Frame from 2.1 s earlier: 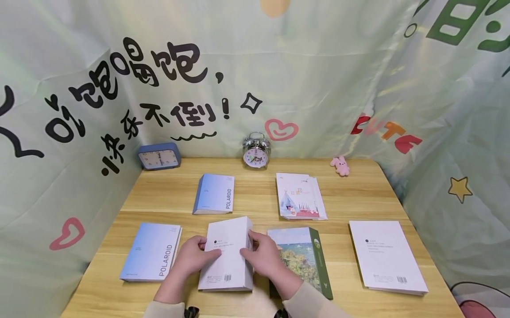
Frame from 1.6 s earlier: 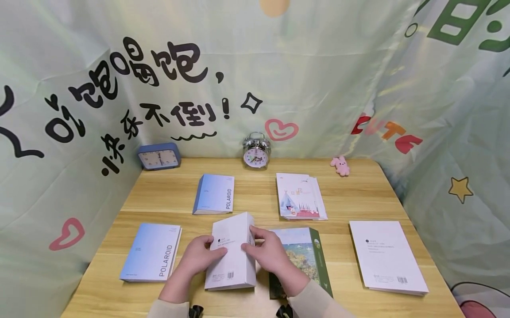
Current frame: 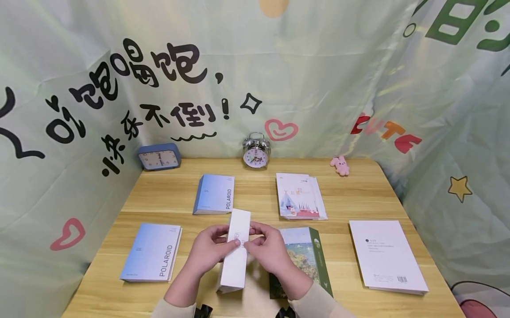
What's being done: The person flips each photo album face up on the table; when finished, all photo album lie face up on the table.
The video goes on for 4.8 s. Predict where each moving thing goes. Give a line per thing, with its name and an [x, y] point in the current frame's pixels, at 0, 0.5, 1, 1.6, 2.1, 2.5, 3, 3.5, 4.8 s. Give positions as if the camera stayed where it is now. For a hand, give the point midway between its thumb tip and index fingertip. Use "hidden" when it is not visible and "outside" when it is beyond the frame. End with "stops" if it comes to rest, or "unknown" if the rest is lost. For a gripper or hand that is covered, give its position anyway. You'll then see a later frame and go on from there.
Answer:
white photo album: [235, 251] [231, 249] [229, 249] [222, 249] [224, 251] [222, 252] [222, 253] [222, 256] [218, 255]
left hand: [238, 236] [237, 235] [237, 235] [227, 235] [219, 238] [214, 241] [207, 244] [207, 249] [267, 245]
right hand: [250, 235] [246, 237] [241, 243] [240, 250] [242, 252] [239, 256] [241, 258] [241, 265] [293, 240]

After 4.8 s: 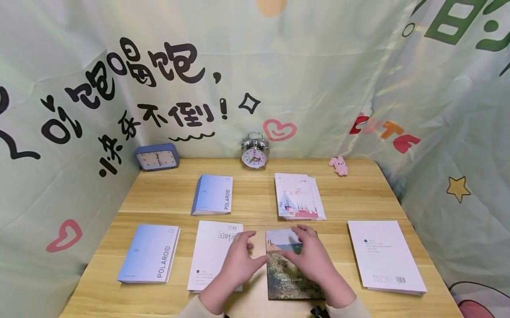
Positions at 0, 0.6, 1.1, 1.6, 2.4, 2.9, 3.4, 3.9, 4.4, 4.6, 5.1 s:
left hand: [266, 246] [282, 262] [288, 266] [294, 264] [298, 258] [302, 249] [307, 247] [302, 243] [294, 245] [294, 245] [293, 249]
right hand: [292, 241] [321, 254] [316, 256] [318, 253] [317, 246] [319, 246] [321, 247] [316, 246] [308, 252] [304, 257] [309, 255]

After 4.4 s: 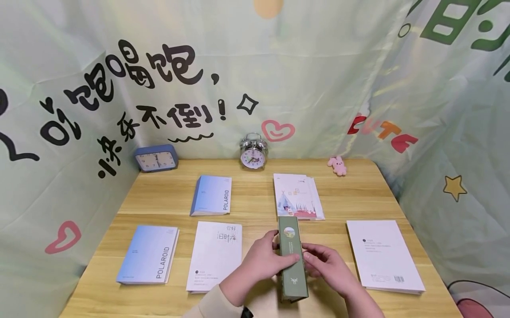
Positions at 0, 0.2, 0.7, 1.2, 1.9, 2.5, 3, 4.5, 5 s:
green photo album with landscape painting cover: [292, 259] [291, 259] [292, 257] [299, 261] [302, 264] [299, 264] [295, 250] stops
left hand: [293, 245] [292, 244] [292, 249] [289, 259] [283, 258] [283, 256] [281, 228] unknown
right hand: [307, 251] [303, 257] [308, 255] [312, 257] [312, 259] [311, 262] [331, 253] [412, 261] [417, 256]

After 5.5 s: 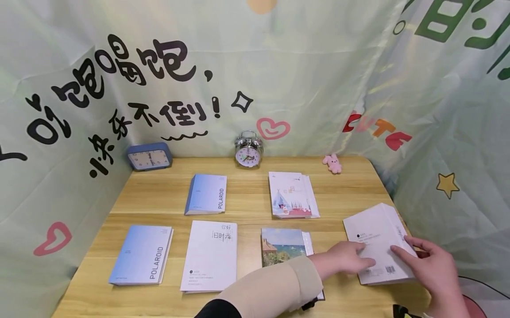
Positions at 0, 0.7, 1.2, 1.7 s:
left hand: [375, 256] [382, 256] [388, 251] [382, 250]
right hand: [407, 243] [409, 238] [394, 238] [393, 244]

